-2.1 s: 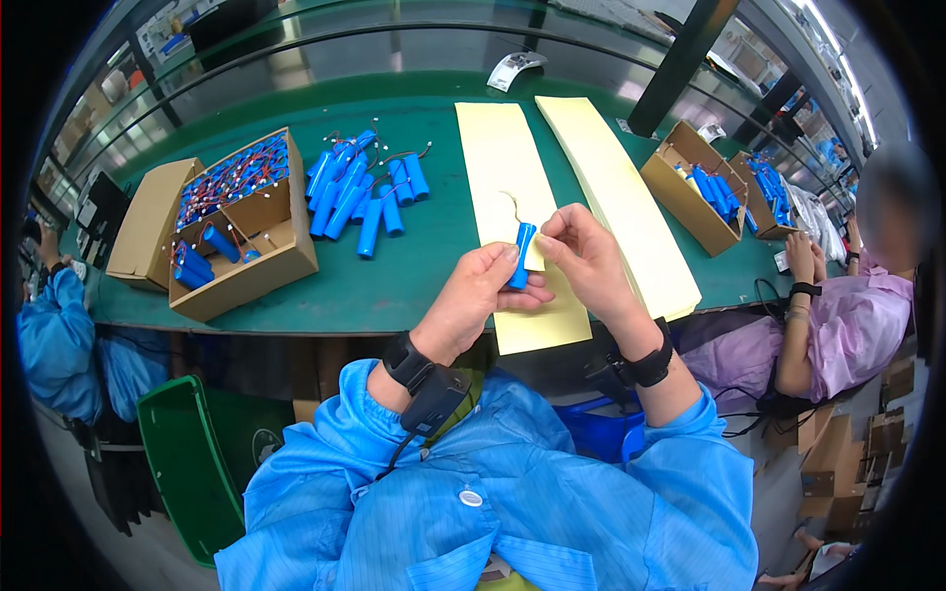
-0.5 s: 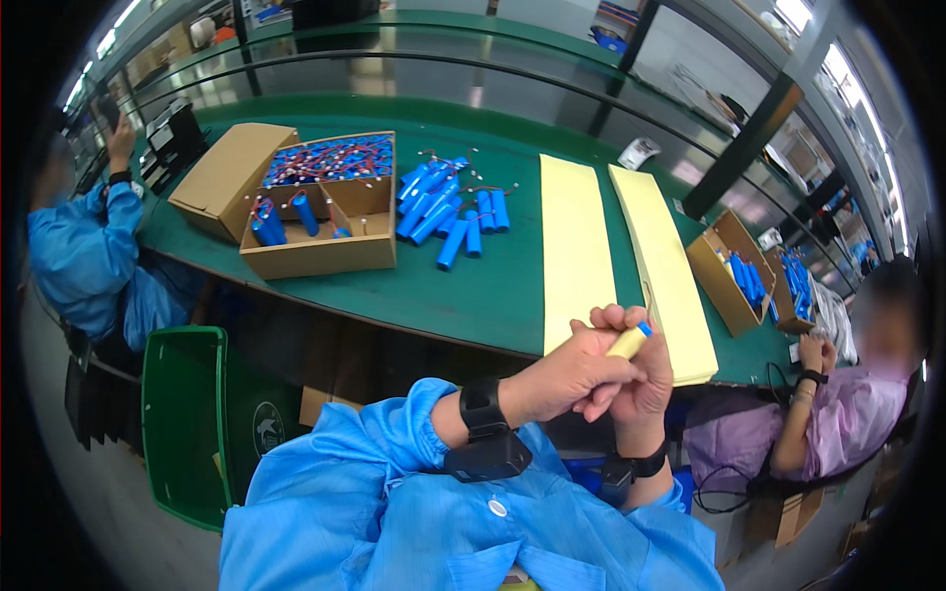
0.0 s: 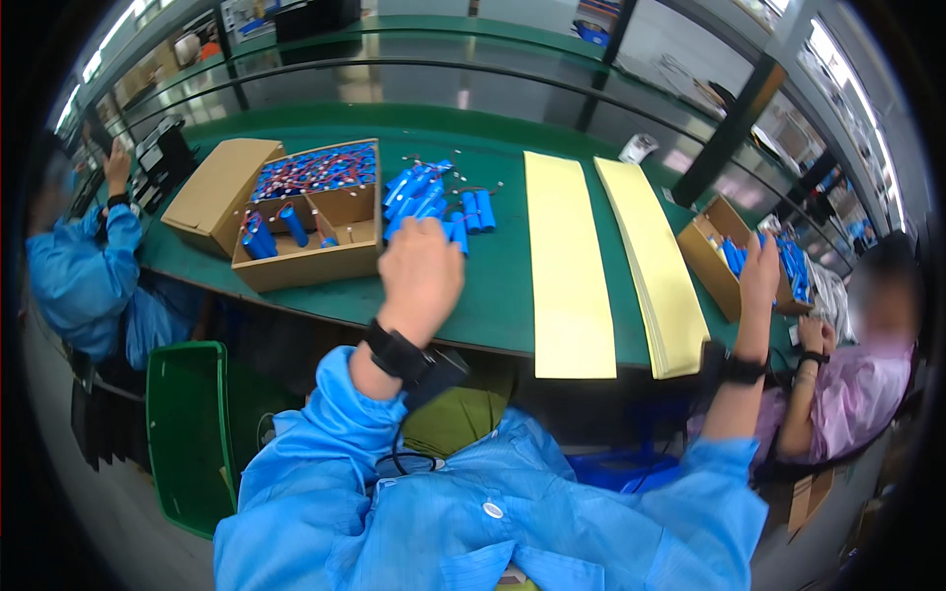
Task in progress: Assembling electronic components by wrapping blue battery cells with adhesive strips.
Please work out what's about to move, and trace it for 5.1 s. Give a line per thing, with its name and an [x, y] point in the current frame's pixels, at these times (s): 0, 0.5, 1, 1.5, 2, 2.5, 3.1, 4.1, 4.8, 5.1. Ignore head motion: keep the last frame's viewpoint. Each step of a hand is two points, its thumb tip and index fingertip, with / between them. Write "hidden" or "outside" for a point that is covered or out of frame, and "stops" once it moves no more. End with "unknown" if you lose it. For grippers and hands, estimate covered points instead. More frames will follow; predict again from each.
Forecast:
blue battery cell: [445, 232] [513, 255] [556, 291] [550, 295] [548, 296] [544, 292] [603, 351] [745, 250] hidden hidden
blue battery cell: [460, 232] [460, 232] [460, 232] [460, 232] [460, 232] [460, 232] [460, 232] [461, 205] [548, 303] [549, 302]
yellow adhesive strip: hidden hidden hidden [583, 314] [562, 300] [557, 294] [607, 352] hidden hidden hidden
left hand: [453, 241]/[434, 234] [515, 273]/[516, 281] [560, 300]/[554, 316] [551, 283]/[559, 310] [543, 281]/[555, 311] [554, 297]/[554, 309] [600, 346]/[603, 378] [467, 216]/[442, 216] [556, 306]/[542, 309] [556, 303]/[540, 308]
right hand: [757, 235]/[763, 230] [613, 323]/[613, 302] [592, 321]/[599, 318] [595, 302]/[600, 298] [576, 287]/[580, 288] [569, 289]/[574, 285] [636, 339]/[597, 323] [739, 253]/[751, 248] [579, 321]/[586, 318] [595, 320]/[603, 314]

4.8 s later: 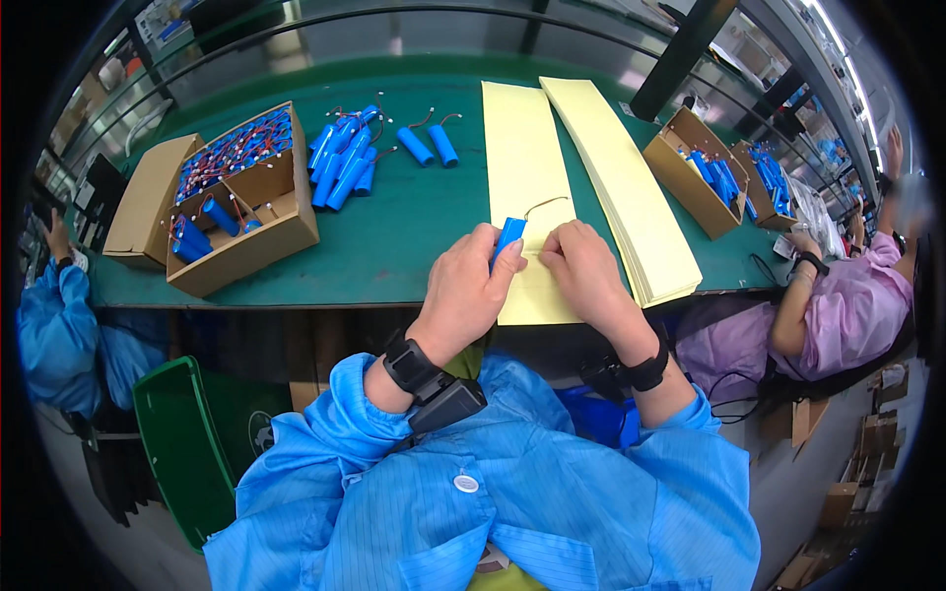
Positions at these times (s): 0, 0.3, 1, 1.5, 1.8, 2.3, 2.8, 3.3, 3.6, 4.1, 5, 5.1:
blue battery cell: [507, 242] [509, 242] [488, 245] [467, 241] [468, 242] [469, 237] [545, 324] [692, 184] [716, 174] hidden hidden hidden
blue battery cell: [415, 145] [415, 145] [415, 145] [415, 145] [415, 145] [415, 145] [415, 145] [415, 145] [430, 165] [452, 195] [504, 229] [509, 229]
yellow adhesive strip: hidden hidden [553, 250] [497, 244] [487, 243] [488, 239] [551, 322] hidden hidden hidden hidden hidden
left hand: [517, 244]/[503, 250] [517, 242]/[501, 248] [488, 225]/[513, 241] [466, 217]/[504, 222] [464, 219]/[502, 225] [490, 246]/[508, 235] [544, 324]/[587, 353] [501, 226]/[489, 222] [434, 131]/[406, 134] [456, 167]/[458, 190] [509, 227]/[503, 236] [508, 222]/[502, 235]
right hand: [548, 257]/[555, 252] [564, 254]/[572, 246] [573, 234]/[561, 240] [511, 228]/[505, 239] [505, 222]/[497, 233] [514, 224]/[522, 212] [582, 281]/[536, 302] [688, 171]/[676, 166] [712, 174]/[723, 169] [534, 270]/[540, 251] [539, 263]/[547, 251] [539, 266]/[548, 253]

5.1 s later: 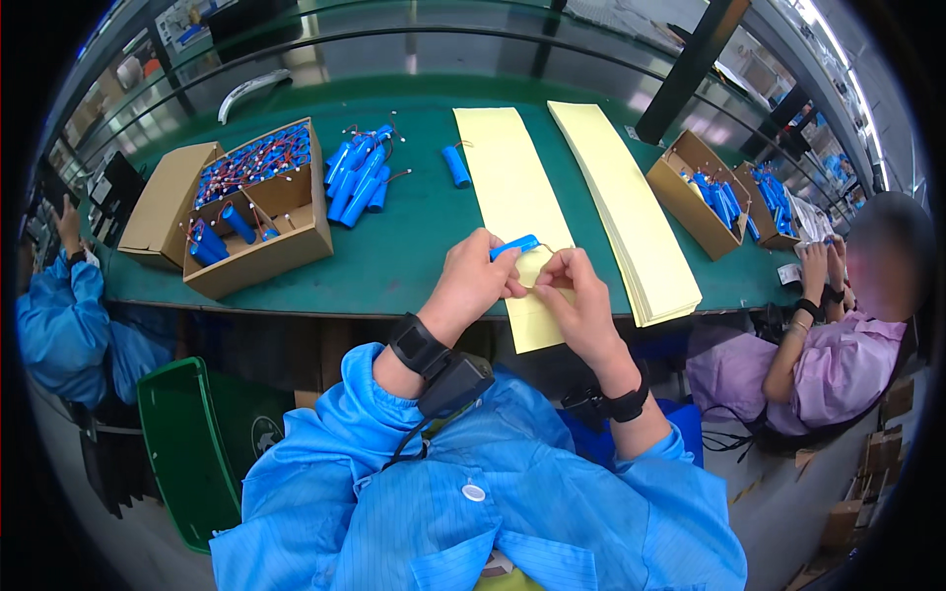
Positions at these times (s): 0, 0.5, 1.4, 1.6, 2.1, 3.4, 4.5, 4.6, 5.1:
blue battery cell: [513, 248] [506, 242] [506, 247] [506, 249] [580, 325] hidden hidden hidden hidden
blue battery cell: [455, 165] [455, 165] [455, 165] [455, 165] [455, 165] [463, 234] [451, 213] [448, 222] [494, 267]
yellow adhesive strip: [534, 287] [561, 273] [523, 251] [521, 250] [581, 325] hidden hidden hidden hidden
yellow adhesive strip: hidden hidden hidden hidden hidden hidden [560, 239] [546, 249] [521, 271]
left hand: [513, 242]/[507, 254] [500, 231]/[523, 252] [514, 252]/[532, 262] [522, 263]/[527, 268] [575, 327]/[610, 351] [466, 220]/[479, 235] [457, 202]/[469, 212] [455, 215]/[470, 214] [485, 253]/[517, 254]
right hand: [542, 285]/[551, 272] [570, 257]/[583, 243] [524, 242]/[542, 232] [524, 253]/[545, 212] [613, 296]/[540, 287] [539, 339]/[531, 293] [581, 227]/[577, 231] [560, 239]/[563, 236] [534, 252]/[544, 248]

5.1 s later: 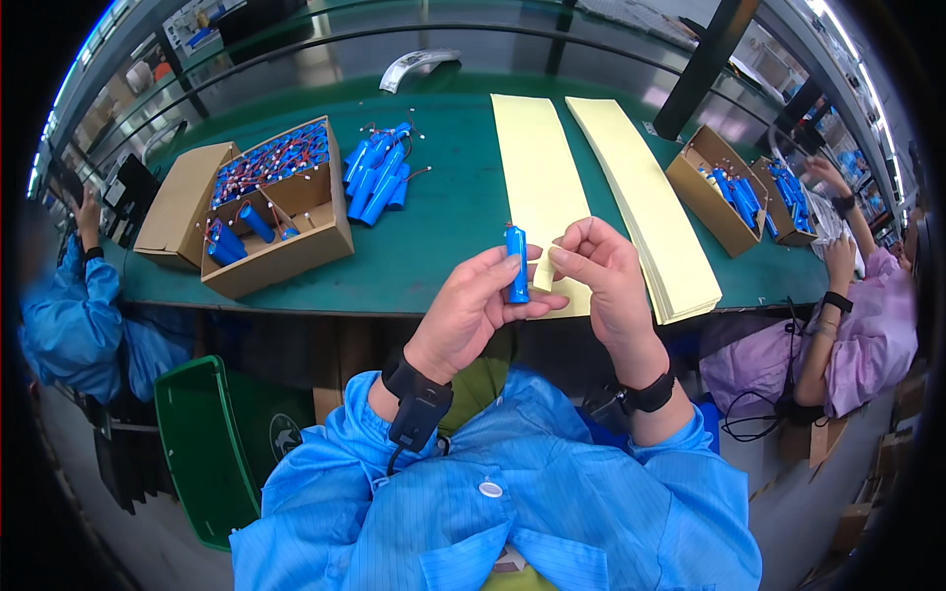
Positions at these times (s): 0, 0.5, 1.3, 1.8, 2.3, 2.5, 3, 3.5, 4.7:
blue battery cell: [516, 264] [517, 274] [513, 261] [580, 317] [745, 170] hidden hidden hidden hidden
blue battery cell: hidden hidden hidden hidden hidden hidden [507, 233] [556, 252] [539, 251]
yellow adhesive strip: [544, 269] [534, 273] [528, 261] [587, 309] hidden hidden hidden hidden hidden
left hand: [508, 250]/[539, 251] [509, 254]/[546, 251] [525, 268]/[527, 268] [576, 309]/[608, 316] [397, 197]/[393, 188] [380, 207]/[372, 196] [506, 248]/[507, 244] [559, 253]/[556, 262] [526, 238]/[559, 252]
right hand: [557, 249]/[567, 246] [545, 251]/[552, 250] [537, 264]/[564, 202] [617, 288]/[553, 292] [742, 177]/[749, 167] [734, 187]/[739, 174] [613, 301]/[613, 277] [605, 289]/[608, 286] [566, 242]/[575, 238]

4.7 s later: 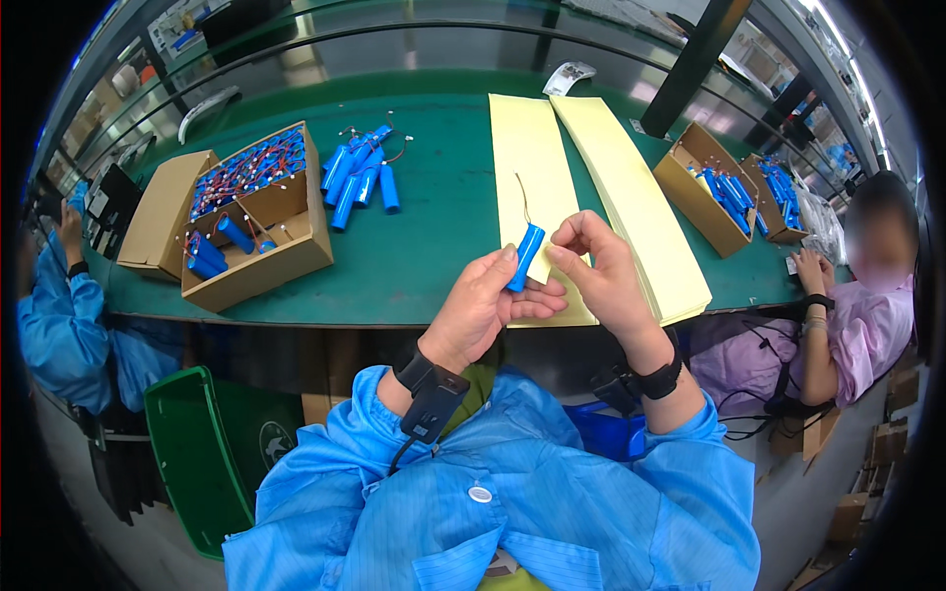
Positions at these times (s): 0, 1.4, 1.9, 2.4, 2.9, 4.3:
blue battery cell: [525, 259] [615, 329] [726, 184] hidden hidden hidden
blue battery cell: [389, 188] [389, 188] [447, 224] [522, 273] [529, 269] [515, 260]
yellow adhesive strip: [540, 263] [622, 327] hidden hidden hidden hidden
yellow adhesive strip: hidden hidden hidden hidden [573, 307] [531, 257]
left hand: [511, 246]/[545, 259] [596, 314]/[626, 371] [404, 185]/[378, 189] [523, 260]/[527, 270] [535, 262]/[534, 271] [537, 272]/[537, 262]
right hand: [552, 249]/[562, 244] [667, 307]/[619, 313] [728, 194]/[734, 183] [582, 296]/[587, 289] [584, 302]/[589, 302] [562, 250]/[599, 201]

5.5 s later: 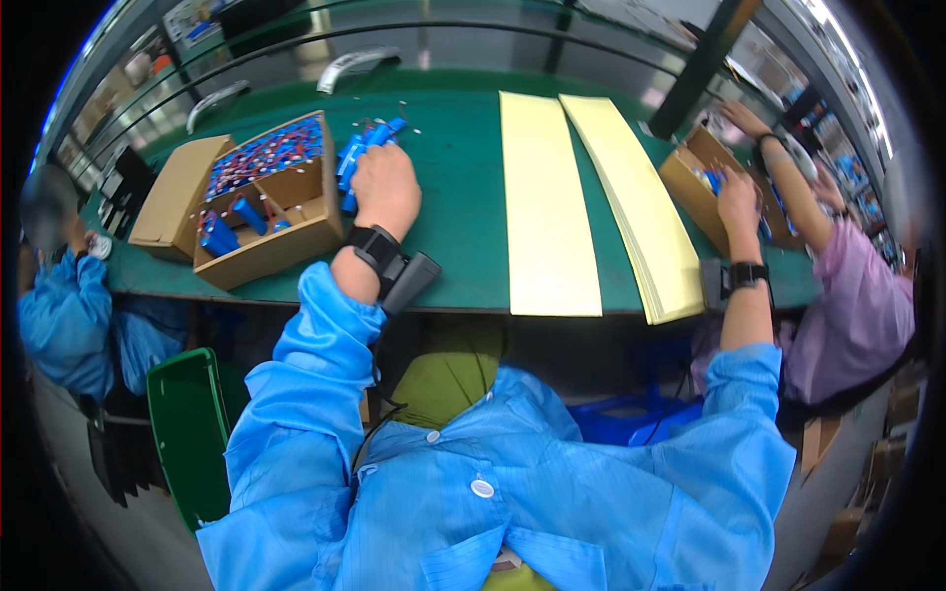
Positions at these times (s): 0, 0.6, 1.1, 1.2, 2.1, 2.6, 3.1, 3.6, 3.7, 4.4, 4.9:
blue battery cell: hidden [523, 251] [523, 247] [512, 252] [503, 246] [582, 332] [731, 184] hidden hidden hidden hidden
blue battery cell: [364, 190] [364, 190] [364, 190] [364, 190] [364, 190] [364, 190] [417, 197] [476, 207] [509, 231] [509, 240] [505, 255]
yellow adhesive strip: hidden hidden [592, 298] [586, 277] [522, 249] [590, 330] hidden hidden hidden hidden hidden
yellow adhesive strip: hidden hidden hidden hidden hidden hidden hidden hidden hidden [600, 287] [526, 270]
left hand: [392, 170]/[389, 161] [519, 249]/[521, 257] [522, 250]/[521, 260] [514, 242]/[521, 258] [520, 251]/[521, 247] [586, 314]/[603, 347] [374, 197]/[366, 185] [472, 219]/[475, 224] [507, 242]/[508, 249] [508, 246]/[506, 255] [493, 247]/[528, 252]
right hand: [724, 179]/[727, 166] [562, 292]/[569, 282] [595, 282]/[598, 279] [594, 266]/[600, 260] [535, 235]/[560, 209] [619, 308]/[564, 298] [728, 181]/[736, 177] [656, 224]/[658, 200] [547, 303]/[550, 279] [615, 276]/[619, 270] [538, 252]/[547, 252]

